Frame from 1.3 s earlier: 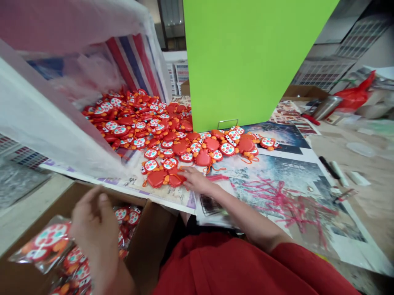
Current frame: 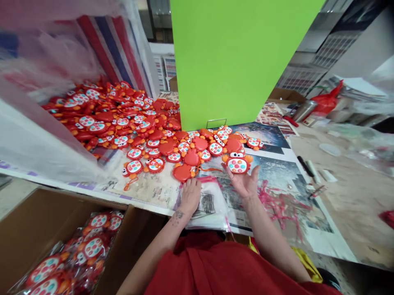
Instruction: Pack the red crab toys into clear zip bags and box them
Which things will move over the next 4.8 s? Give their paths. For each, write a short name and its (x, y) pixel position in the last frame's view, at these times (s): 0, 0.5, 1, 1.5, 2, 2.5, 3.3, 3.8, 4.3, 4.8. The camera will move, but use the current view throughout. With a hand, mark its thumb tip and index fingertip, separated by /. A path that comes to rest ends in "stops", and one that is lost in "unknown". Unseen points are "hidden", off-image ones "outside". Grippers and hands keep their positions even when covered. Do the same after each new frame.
red crab toy: (237, 164) (226, 177) (228, 193) (221, 201) (209, 179) (205, 188) (204, 211) (203, 205) (205, 209) (206, 207)
left hand: (199, 188)/(200, 186) (201, 189)/(200, 187) (205, 192)/(203, 190) (205, 195)/(209, 184) (209, 195)/(208, 195) (206, 191)/(205, 192) (202, 190)/(202, 190) (196, 187)/(194, 191) (197, 188)/(200, 183) (198, 190)/(202, 186)
right hand: (255, 163)/(238, 157) (228, 170)/(224, 167) (224, 188)/(220, 177) (218, 204)/(209, 195) (207, 173)/(206, 166) (206, 172)/(205, 176) (213, 181)/(207, 173) (209, 183)/(203, 174) (199, 186)/(193, 175) (213, 178)/(209, 172)

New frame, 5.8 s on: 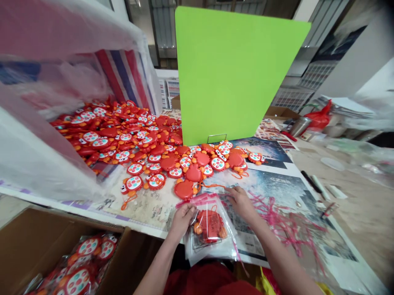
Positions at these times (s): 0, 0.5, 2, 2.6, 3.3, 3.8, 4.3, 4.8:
red crab toy: (210, 225) (209, 225) (211, 224) (210, 226) (208, 228) (207, 224) (182, 217) hidden
clear zip bag: (209, 225) (208, 224) (210, 224) (208, 226) (208, 228) (206, 226) (182, 216) hidden
stack of clear zip bags: (211, 233) (211, 233) (211, 233) (211, 233) (211, 233) (211, 233) (207, 234) (200, 230)
left hand: (197, 208)/(195, 210) (196, 208)/(194, 210) (196, 208)/(195, 208) (195, 212)/(195, 211) (190, 216)/(191, 216) (193, 212)/(191, 205) (163, 217)/(159, 205) (162, 211)/(151, 193)
right hand: (229, 196)/(224, 190) (254, 194)/(247, 185) (270, 200)/(258, 190) (211, 208)/(209, 204) (221, 210)/(220, 209) (217, 207)/(217, 202) (216, 205)/(212, 202) (215, 205)/(210, 200)

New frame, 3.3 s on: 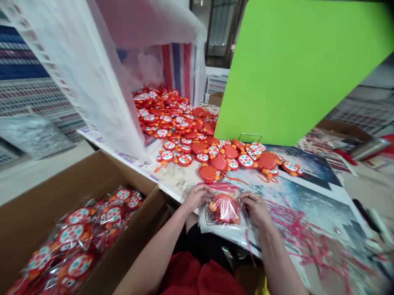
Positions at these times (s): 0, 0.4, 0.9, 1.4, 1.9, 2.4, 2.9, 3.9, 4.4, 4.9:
red crab toy: (223, 208) (223, 204) (204, 187) hidden hidden hidden hidden hidden hidden hidden
red crab toy: (207, 173) (207, 173) (207, 173) (207, 173) (219, 161) (243, 199) (249, 184) (248, 190) (231, 187) (230, 195)
clear zip bag: (223, 208) (222, 205) (204, 187) hidden hidden hidden hidden hidden hidden hidden
clear zip bag: hidden hidden (218, 210) (214, 205) (216, 204) (221, 205) (217, 204) (226, 209) (226, 209) (228, 213)
stack of clear zip bags: (225, 216) (225, 216) (220, 213) (214, 209) (217, 207) (221, 207) (219, 207) (224, 216) stops
left hand: (210, 191)/(211, 192) (213, 189)/(212, 185) (190, 180)/(187, 173) (188, 177)/(183, 161) (211, 169)/(210, 161) (234, 201)/(246, 189) (223, 238)/(231, 211) (229, 198)/(225, 198) (232, 202)/(231, 201) (227, 196)/(228, 195)
right hand: (240, 198)/(239, 197) (237, 193)/(237, 190) (236, 192)/(232, 190) (234, 193)/(229, 188) (233, 192)/(229, 187) (252, 186)/(244, 177) (256, 187)/(257, 178) (254, 188)/(254, 184) (236, 187)/(236, 178) (241, 194)/(239, 189)

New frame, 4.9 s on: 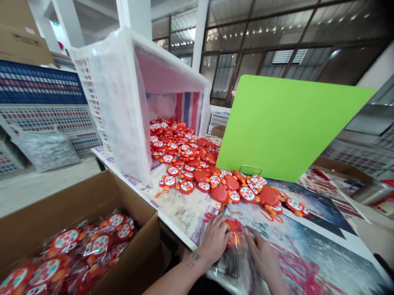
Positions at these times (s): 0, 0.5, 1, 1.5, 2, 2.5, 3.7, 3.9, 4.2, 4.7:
red crab toy: (233, 232) (228, 257) (229, 256) (227, 259) (228, 259) (228, 260) (231, 261) stops
left hand: (230, 232)/(231, 231) (233, 233)/(234, 235) (223, 227)/(222, 230) (221, 228)/(224, 230) (224, 232)/(227, 230) unknown
right hand: (244, 231)/(243, 225) (243, 233)/(241, 220) (247, 233)/(246, 221) (230, 228)/(225, 222) (226, 226)/(221, 216) (222, 222)/(216, 211) (317, 273)/(318, 273) (322, 276)/(317, 261) (245, 242)/(243, 244) (256, 253)/(253, 254)

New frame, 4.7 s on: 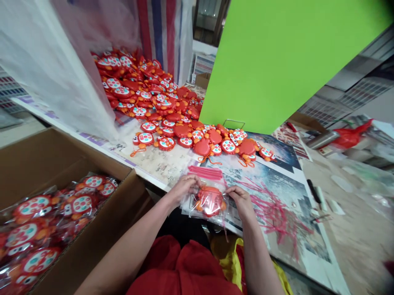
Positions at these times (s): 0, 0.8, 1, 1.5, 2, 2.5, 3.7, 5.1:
red crab toy: (209, 200) (6, 177) (33, 210) stops
red crab toy: (247, 147) (247, 147) (247, 147) (248, 150) (249, 153) (223, 169) (211, 180) (208, 207)
clear zip bag: (209, 200) (8, 179) (33, 210) stops
left hand: (199, 182)/(199, 186) (151, 164)/(148, 149) (200, 176)/(206, 171) (210, 185)/(208, 182) (211, 185)/(212, 176) (211, 185)/(216, 182) (210, 182)/(208, 182) (205, 182)/(212, 184)

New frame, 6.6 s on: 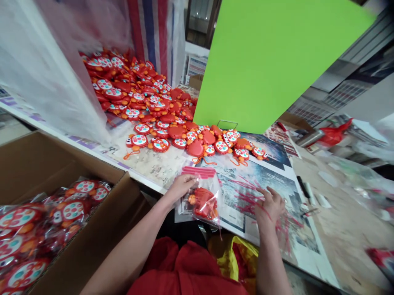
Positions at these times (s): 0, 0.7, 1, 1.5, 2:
right hand: (259, 200)/(255, 190) (239, 198)/(234, 200) (255, 191)/(251, 187) (218, 228)/(223, 197) (260, 208)/(258, 207)

